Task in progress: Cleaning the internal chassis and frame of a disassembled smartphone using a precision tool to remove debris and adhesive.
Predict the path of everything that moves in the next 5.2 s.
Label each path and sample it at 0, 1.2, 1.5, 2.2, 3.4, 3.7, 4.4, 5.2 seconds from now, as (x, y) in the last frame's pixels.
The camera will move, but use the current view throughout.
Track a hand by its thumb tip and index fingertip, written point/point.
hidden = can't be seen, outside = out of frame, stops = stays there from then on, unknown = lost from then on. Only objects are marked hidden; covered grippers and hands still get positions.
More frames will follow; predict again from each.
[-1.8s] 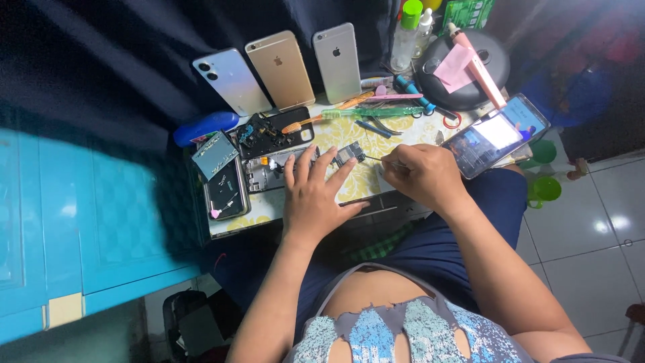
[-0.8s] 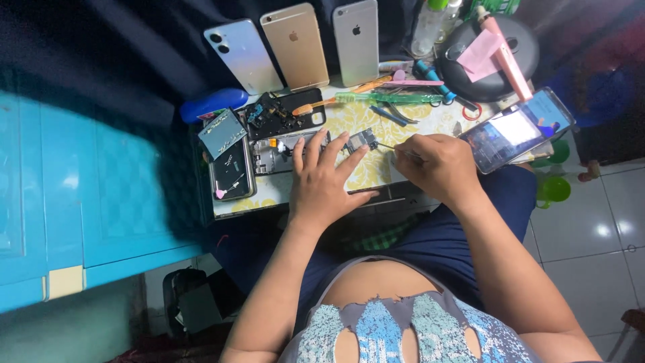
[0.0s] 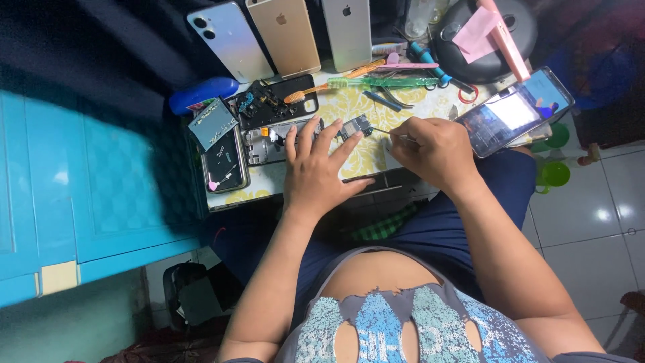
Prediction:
thin metal precision tool: (389, 133) (389, 133) (388, 134) (389, 131) (386, 123) stops
right hand: (397, 138)/(400, 137) (398, 137)/(398, 134) (396, 135)/(398, 134) (398, 134)/(402, 137) (397, 127)/(397, 126) (395, 131)/(398, 130) (393, 124)/(393, 125) (393, 122)/(389, 122)

